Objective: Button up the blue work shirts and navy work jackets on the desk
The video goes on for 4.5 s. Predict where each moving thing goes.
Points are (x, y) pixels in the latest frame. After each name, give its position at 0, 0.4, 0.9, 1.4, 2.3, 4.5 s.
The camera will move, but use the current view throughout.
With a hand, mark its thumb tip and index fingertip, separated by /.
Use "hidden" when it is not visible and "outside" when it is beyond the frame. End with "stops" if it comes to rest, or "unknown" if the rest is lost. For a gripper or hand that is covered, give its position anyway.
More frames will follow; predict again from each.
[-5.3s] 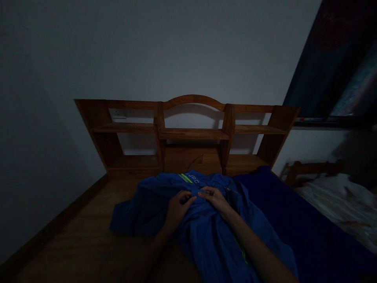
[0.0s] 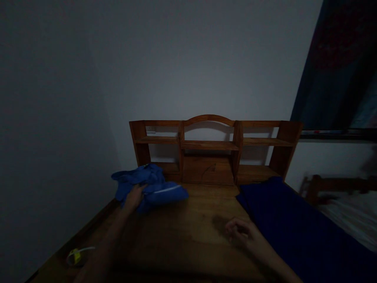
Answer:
light blue work shirt: hidden (149, 188) (154, 188) (144, 191) (138, 191) (138, 191)
navy work jacket with reflective stripes: (297, 229) (297, 229) (297, 229) (297, 229) (302, 229) (229, 174)
right hand: (231, 227)/(228, 232) (241, 242)/(239, 251) (238, 245)/(233, 251) (245, 246)/(241, 255) (258, 228)/(264, 212) (329, 141)/(330, 139)

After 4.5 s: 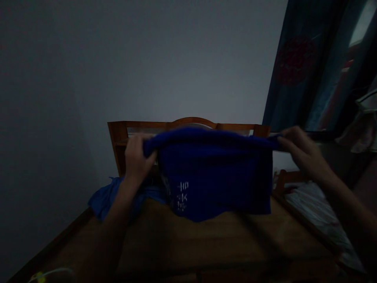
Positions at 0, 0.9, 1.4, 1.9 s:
navy work jacket with reflective stripes: (209, 171) (189, 220) (180, 215) (183, 219)
left hand: (156, 149)/(152, 142) (153, 195)/(153, 193) unknown
right hand: (281, 142)/(282, 140) (214, 235)/(207, 225) (214, 207)/(212, 198) (225, 206)/(215, 192)

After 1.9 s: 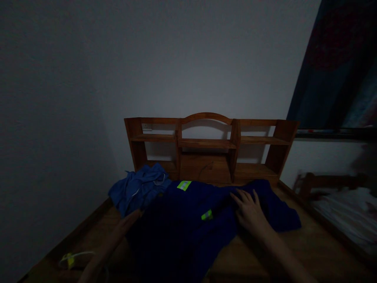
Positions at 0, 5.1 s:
navy work jacket with reflective stripes: (197, 221) (204, 210)
right hand: (243, 209)/(231, 193) (198, 188)/(198, 186)

